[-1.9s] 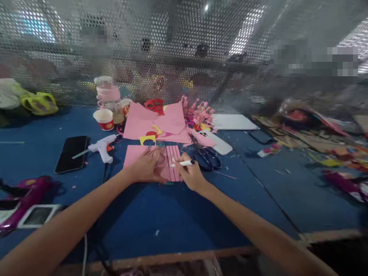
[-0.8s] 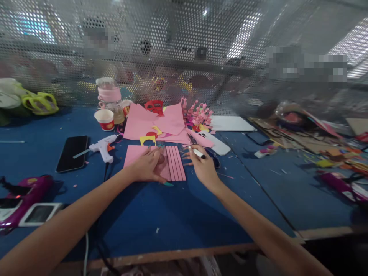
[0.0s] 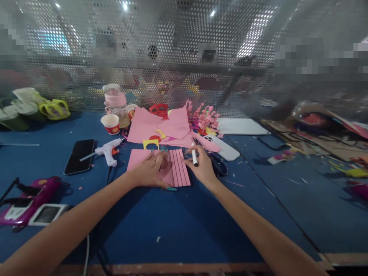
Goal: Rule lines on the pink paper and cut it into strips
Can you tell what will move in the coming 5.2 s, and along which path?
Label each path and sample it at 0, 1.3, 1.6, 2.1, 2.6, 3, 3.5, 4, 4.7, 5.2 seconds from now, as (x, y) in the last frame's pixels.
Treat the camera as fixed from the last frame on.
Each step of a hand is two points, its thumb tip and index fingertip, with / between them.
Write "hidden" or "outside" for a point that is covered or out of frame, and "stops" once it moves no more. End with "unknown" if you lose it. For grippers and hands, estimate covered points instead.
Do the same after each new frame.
left hand: (172, 189)/(168, 159) (173, 192)/(170, 159) (172, 192)/(172, 158) stops
right hand: (182, 157)/(190, 152) (184, 158)/(189, 153) (188, 156)/(188, 151) stops

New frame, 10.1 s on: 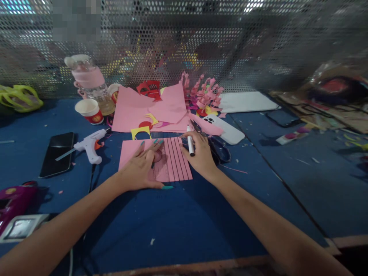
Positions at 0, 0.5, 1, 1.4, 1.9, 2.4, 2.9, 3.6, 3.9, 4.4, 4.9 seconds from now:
white marker with black end: (190, 142) (190, 142) (190, 142) (194, 139) (181, 135) (175, 135) (173, 136) (177, 154) (184, 168) (190, 187) (197, 147)
left hand: (167, 190)/(164, 149) (166, 191)/(164, 151) (167, 189)/(164, 153) (166, 190)/(164, 150) (167, 190)/(161, 160) (167, 190)/(160, 158) (167, 190)/(160, 160) (167, 189)/(162, 155) stops
right hand: (184, 145)/(182, 140) (184, 146)/(182, 140) (184, 144)/(182, 139) (185, 139)/(187, 134) (167, 128)/(175, 136) (163, 129)/(170, 137) (158, 132)/(169, 139) (160, 149)/(174, 157) (165, 162)/(178, 171) (172, 178)/(182, 191) (184, 141)/(185, 146)

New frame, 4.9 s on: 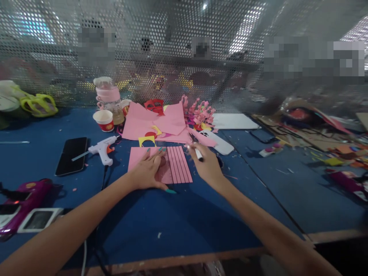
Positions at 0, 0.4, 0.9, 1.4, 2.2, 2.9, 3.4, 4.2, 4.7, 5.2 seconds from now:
white marker with black end: (198, 153) (197, 151) (196, 154) (194, 154) (195, 156) (189, 155) (190, 154) (191, 153) (193, 153) (201, 149)
right hand: (188, 148)/(188, 153) (182, 151)/(189, 150) (180, 154)/(190, 151) (179, 154)/(190, 153) (180, 153)/(190, 154) (183, 154)/(179, 150) (184, 154)/(180, 150) (185, 153)/(183, 150) (186, 152)/(185, 149) (192, 143)/(194, 144)

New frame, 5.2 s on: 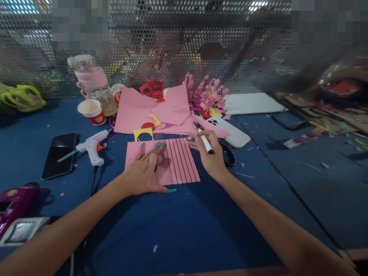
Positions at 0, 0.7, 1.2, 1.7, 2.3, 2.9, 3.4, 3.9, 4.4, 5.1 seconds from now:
white marker with black end: (206, 143) (218, 141) (223, 141) (223, 140) (213, 140) (177, 134) (174, 138) (181, 156) (192, 184) (197, 141)
right hand: (195, 136)/(198, 137) (209, 130)/(211, 133) (216, 126)/(214, 135) (218, 127)/(214, 136) (208, 130)/(198, 140) (167, 126)/(174, 136) (163, 132)/(173, 140) (169, 151)/(178, 159) (176, 179)/(188, 189) (190, 138)/(188, 139)

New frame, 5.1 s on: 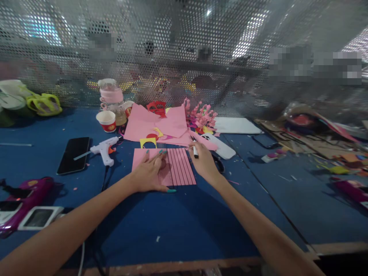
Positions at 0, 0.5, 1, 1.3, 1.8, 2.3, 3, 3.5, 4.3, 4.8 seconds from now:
right hand: (190, 147)/(188, 148) (182, 156)/(190, 151) (183, 155)/(189, 153) stops

